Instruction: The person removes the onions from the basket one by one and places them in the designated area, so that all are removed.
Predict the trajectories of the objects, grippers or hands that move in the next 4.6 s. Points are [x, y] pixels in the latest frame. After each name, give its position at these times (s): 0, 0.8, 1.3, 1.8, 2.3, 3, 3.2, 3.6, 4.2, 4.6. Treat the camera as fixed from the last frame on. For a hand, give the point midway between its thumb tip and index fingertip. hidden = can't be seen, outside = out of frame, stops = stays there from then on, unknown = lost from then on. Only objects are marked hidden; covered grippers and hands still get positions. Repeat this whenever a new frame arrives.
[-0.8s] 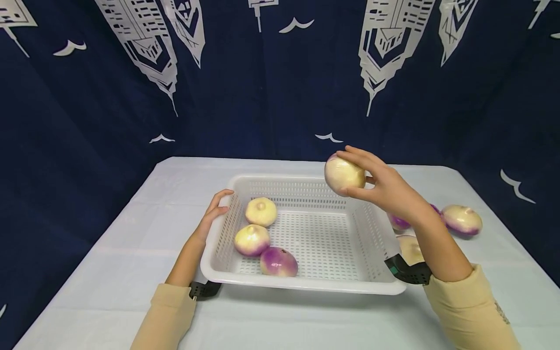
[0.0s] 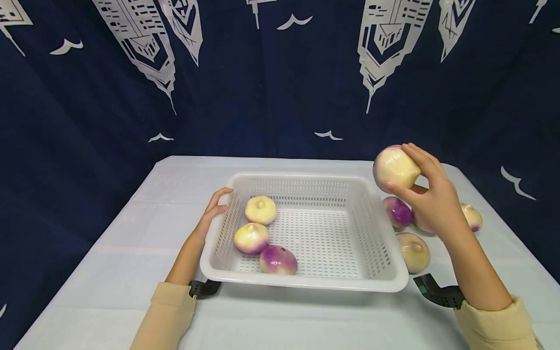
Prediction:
pale yellow onion: [397, 170] [441, 193] [449, 216] [449, 237] [450, 244] stops
right hand: [401, 165] [449, 185] [455, 207] [451, 225] [450, 230] [448, 236] [448, 236] [452, 233] [473, 228] [473, 227]

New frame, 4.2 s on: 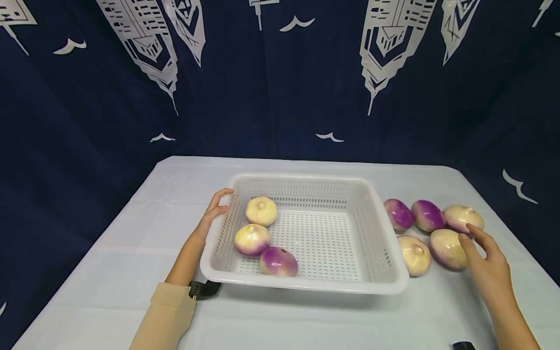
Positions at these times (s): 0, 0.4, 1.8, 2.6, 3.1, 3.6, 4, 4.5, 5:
right hand: [474, 231] [474, 231] [408, 204] [339, 199] [307, 204] [289, 214] [285, 223] [281, 236] [282, 248]

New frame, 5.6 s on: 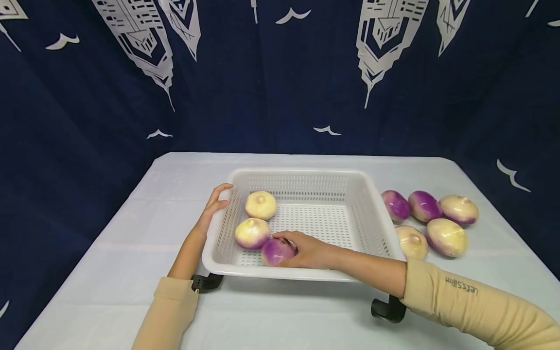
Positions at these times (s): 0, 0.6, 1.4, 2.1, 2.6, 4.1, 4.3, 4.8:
purple onion: [279, 253] [279, 247] [279, 236] [286, 220] [306, 216] [384, 212] [400, 213] [453, 209]
right hand: [282, 250] [281, 245] [281, 234] [289, 219] [309, 214] [391, 212] [407, 212] [465, 204]

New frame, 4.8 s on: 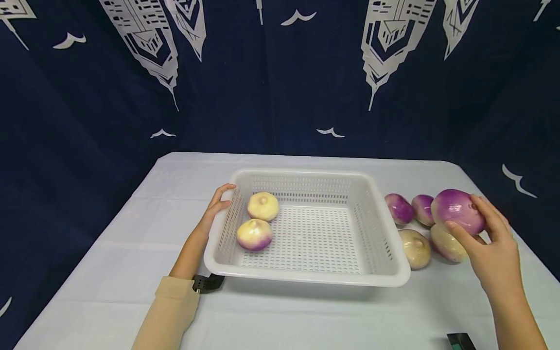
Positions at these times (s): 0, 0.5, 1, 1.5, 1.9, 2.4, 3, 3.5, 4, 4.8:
purple onion: [458, 213] [493, 219] [493, 235] [490, 241] [488, 243] [490, 247] [492, 253] stops
right hand: [470, 209] [505, 213] [504, 228] [501, 234] [498, 235] unknown

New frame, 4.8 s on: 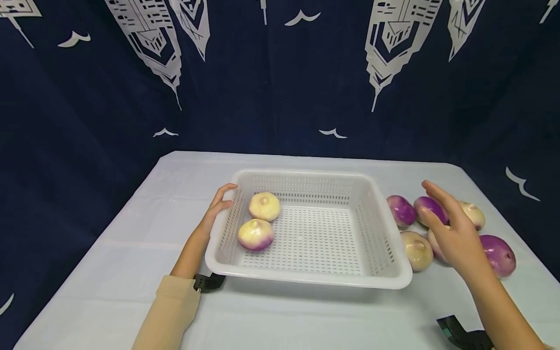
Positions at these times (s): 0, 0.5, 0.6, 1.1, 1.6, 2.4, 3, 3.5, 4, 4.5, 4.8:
right hand: [430, 195] [399, 176] [392, 172] [363, 162] [318, 172] [261, 201] [254, 216] [252, 227] [252, 241] [249, 236] [251, 228]

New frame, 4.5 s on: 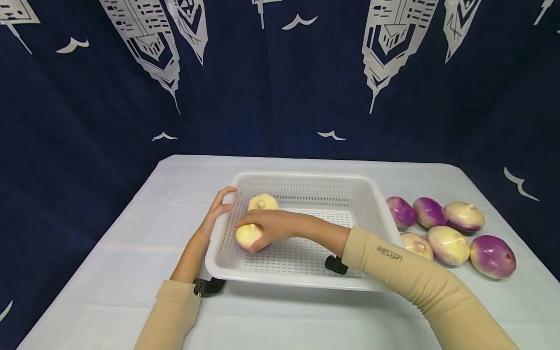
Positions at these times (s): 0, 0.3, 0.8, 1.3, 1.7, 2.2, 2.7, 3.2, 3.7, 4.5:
yellow onion with purple base: [253, 236] [255, 228] [268, 215] [291, 194] [319, 178] [370, 174] [418, 183] [433, 222] [432, 255] [434, 283]
right hand: [249, 239] [251, 231] [263, 218] [284, 194] [315, 177] [365, 166] [417, 178] [433, 214] [430, 243] [430, 271]

